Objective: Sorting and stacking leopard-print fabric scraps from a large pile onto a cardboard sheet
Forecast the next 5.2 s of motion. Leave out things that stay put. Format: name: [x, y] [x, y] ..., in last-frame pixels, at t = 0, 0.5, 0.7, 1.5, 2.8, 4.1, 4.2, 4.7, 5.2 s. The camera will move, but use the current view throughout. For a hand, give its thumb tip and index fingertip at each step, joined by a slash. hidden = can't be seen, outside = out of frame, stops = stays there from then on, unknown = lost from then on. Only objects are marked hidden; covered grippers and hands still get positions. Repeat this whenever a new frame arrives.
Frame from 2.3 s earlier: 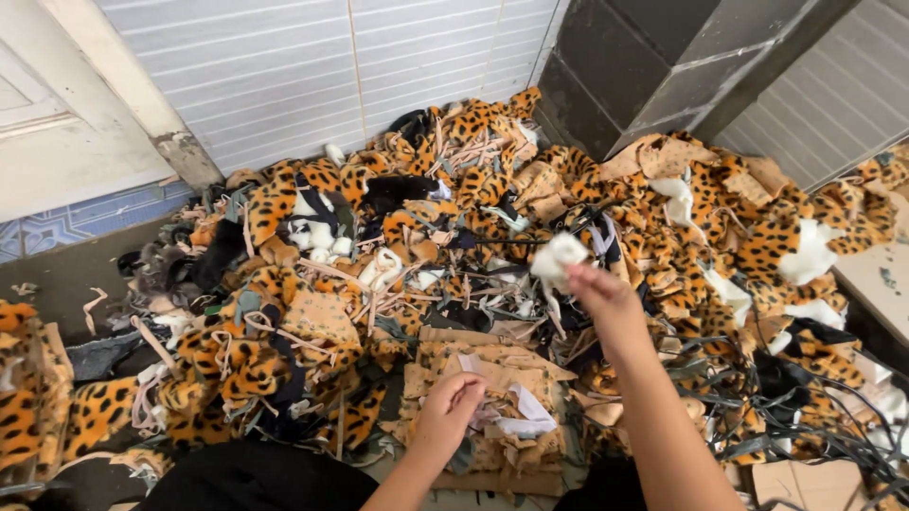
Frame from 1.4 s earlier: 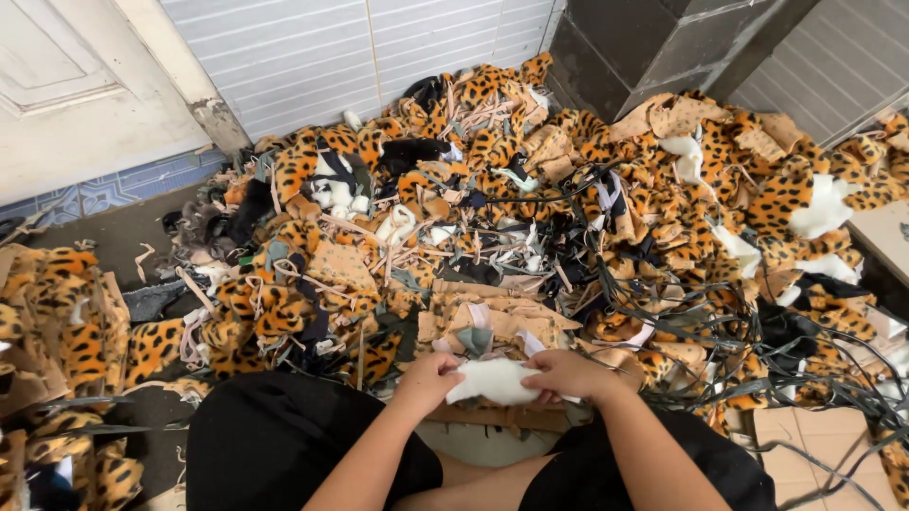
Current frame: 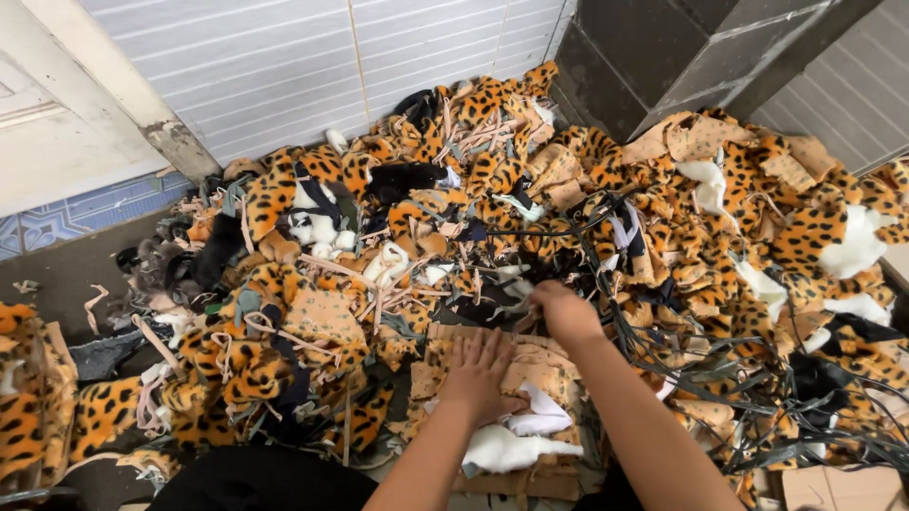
bunch of pink and grey fabric strips: [523, 295] [636, 239] [614, 282] [490, 411] [517, 427] [535, 420] stops
dark fabric scrap with pink patch: hidden hidden hidden [470, 324] [470, 324] [479, 320] [484, 334] [503, 342] [516, 343]
left hand: [530, 401]/[514, 341] [519, 354]/[519, 330] [566, 335]/[505, 252] [443, 378]/[457, 354] [514, 396]/[495, 359] [492, 359]/[485, 349] [478, 348]/[472, 340] [459, 347]/[459, 336] [518, 380]/[505, 332]
right hand: [547, 315]/[530, 305] [660, 227]/[637, 215] [619, 259]/[598, 243] [534, 395]/[521, 363] [532, 364]/[509, 361] [504, 344]/[491, 319] [507, 326]/[504, 319] [574, 345]/[565, 337] [551, 332]/[545, 313]

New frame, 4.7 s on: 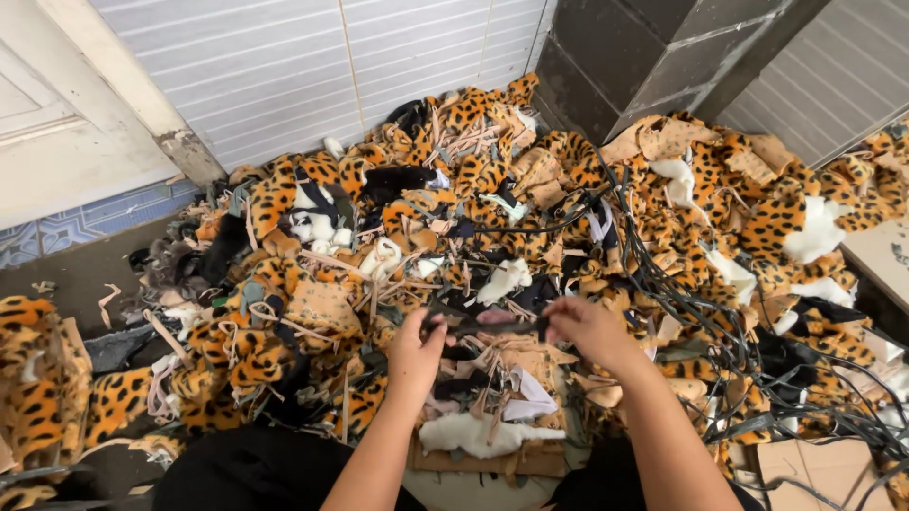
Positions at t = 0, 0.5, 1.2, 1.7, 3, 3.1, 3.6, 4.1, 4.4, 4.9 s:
white fur strip: [501, 281] [501, 281] [531, 281] [529, 352] [495, 356] stops
bunch of black and pink fabric strips: hidden hidden hidden [495, 283] [495, 283] [489, 285] [543, 273] [556, 326] [492, 412] [502, 414]
left hand: [445, 329]/[445, 320] [501, 360]/[489, 318] [501, 309]/[502, 282] [500, 301]/[524, 335] [509, 378]/[502, 339] [506, 378]/[499, 340] [503, 381]/[497, 342] [450, 326]/[457, 313] [437, 337]/[443, 323] [512, 437]/[499, 363]
right hand: [550, 325]/[543, 320] [533, 319]/[528, 303] [547, 294]/[544, 278] [563, 329]/[542, 340] [500, 301]/[524, 281] [472, 306]/[499, 279] [550, 281]/[549, 264] [575, 328]/[566, 308] [512, 411]/[497, 395] [507, 419]/[498, 371]

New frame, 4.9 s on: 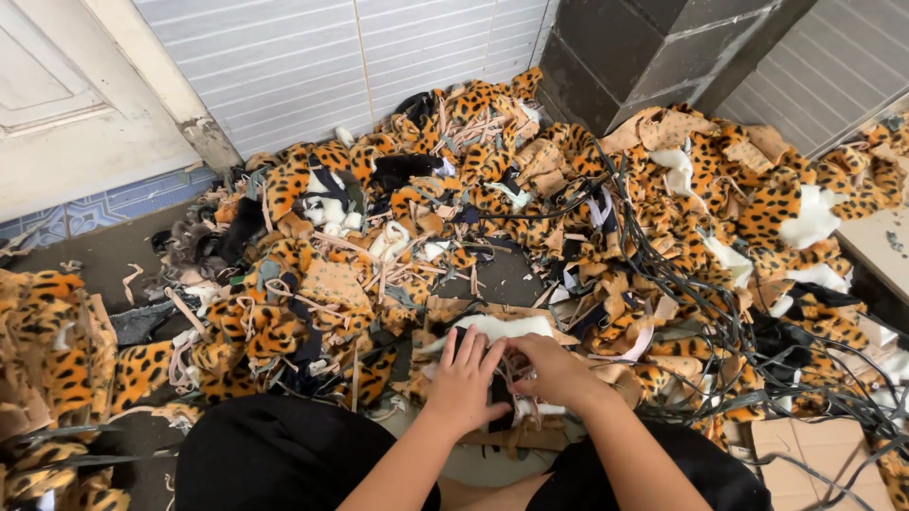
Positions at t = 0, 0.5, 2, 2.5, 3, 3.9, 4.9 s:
bunch of black and pink fabric strips: [506, 383] [497, 379] [503, 378] [489, 381] [490, 378] stops
left hand: [515, 408]/[504, 338] [469, 387]/[460, 384] [484, 373]/[477, 372] [454, 377]/[455, 364] [463, 379]/[469, 376] [483, 357]/[471, 321] [499, 393]/[513, 377]
right hand: [511, 389]/[503, 345] [531, 365]/[531, 364] [487, 390]/[488, 353] [502, 393]/[497, 392] [489, 382]/[508, 379] [495, 355]/[501, 318] [485, 307]/[484, 327]

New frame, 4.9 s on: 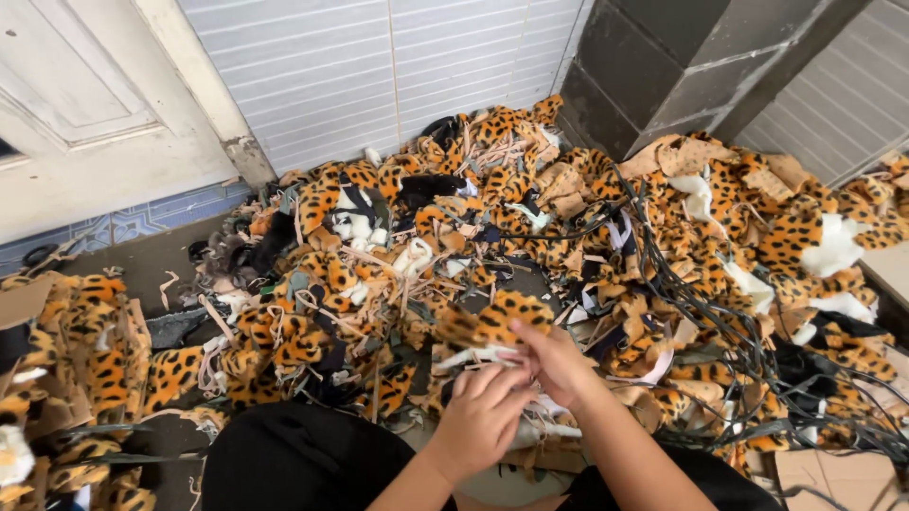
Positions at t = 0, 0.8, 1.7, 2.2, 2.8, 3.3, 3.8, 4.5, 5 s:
long leopard-print strip: [494, 322] [533, 346] [495, 337] stops
small leopard-print scrap: hidden hidden hidden [666, 300] [631, 387] [632, 388] [588, 337] [528, 345] [491, 361]
left hand: [522, 411]/[535, 395] [465, 327]/[451, 323] [485, 350]/[484, 341] [588, 339]/[594, 338] [611, 400]/[614, 415] [595, 429]/[603, 432] [589, 313]/[566, 328] [497, 360]/[519, 398] [455, 360]/[453, 369]
right hand: [509, 325]/[506, 345] [559, 342]/[569, 337] [622, 333]/[622, 329] [709, 300]/[701, 308] [628, 374]/[614, 374] [650, 387]/[647, 386] [600, 336]/[583, 335] [536, 358]/[527, 331] [510, 367]/[513, 343]

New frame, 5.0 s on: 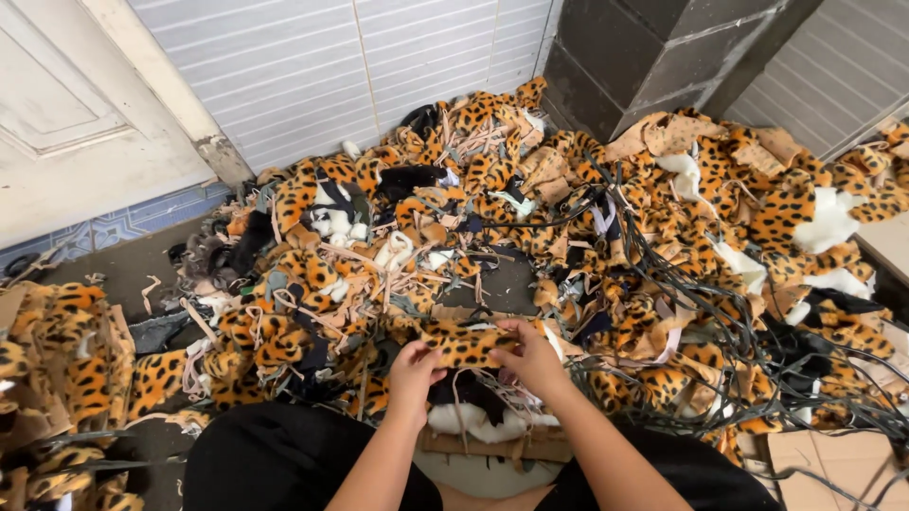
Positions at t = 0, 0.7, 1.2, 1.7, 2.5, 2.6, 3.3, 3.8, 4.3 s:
small leopard-print scrap: [467, 348] [451, 349] [498, 337] hidden hidden hidden hidden hidden hidden
wide leopard-print scrap: hidden hidden [315, 260] [420, 335] [513, 350] [513, 350] [513, 350] [513, 350] hidden
oblong leopard-print scrap: hidden hidden hidden hidden hidden hidden [693, 368] [639, 357] [500, 356]
left hand: [438, 348]/[436, 357] [406, 347]/[409, 340] [353, 288]/[338, 282] [429, 341]/[426, 333] [490, 359]/[484, 346] [505, 353]/[500, 340] [605, 378]/[601, 371] [629, 371]/[615, 361] [480, 364]/[469, 337]
right hand: [491, 353]/[495, 329] [491, 355]/[487, 350] [392, 316]/[393, 281] [456, 305]/[467, 308] [553, 355]/[562, 346] [588, 353]/[593, 345] [681, 354]/[698, 338] [645, 359]/[635, 315] [566, 335]/[558, 316]

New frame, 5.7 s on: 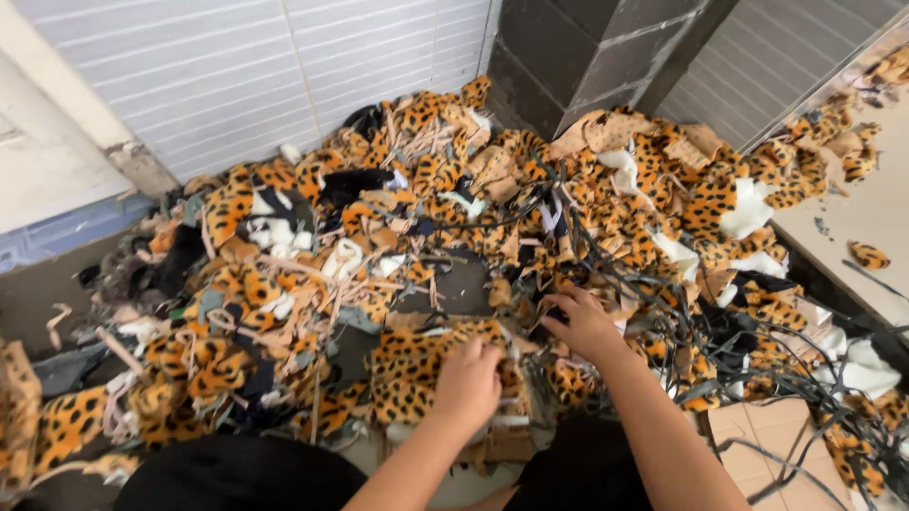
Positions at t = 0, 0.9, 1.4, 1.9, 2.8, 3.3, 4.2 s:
leopard-print scrap with tan backing: hidden [570, 313] [615, 275] [518, 327] [475, 418] [469, 419] [505, 415]
left hand: [490, 376]/[499, 363] [500, 369]/[502, 356] [519, 354]/[514, 345] [524, 324]/[512, 314] [449, 382]/[453, 365] [472, 386]/[473, 379] [487, 392]/[485, 389]
right hand: [541, 318]/[545, 298] [571, 328]/[566, 296] [616, 268]/[613, 269] [571, 309]/[547, 292] [485, 400]/[486, 378] [481, 380]/[473, 386] [512, 388]/[510, 380]

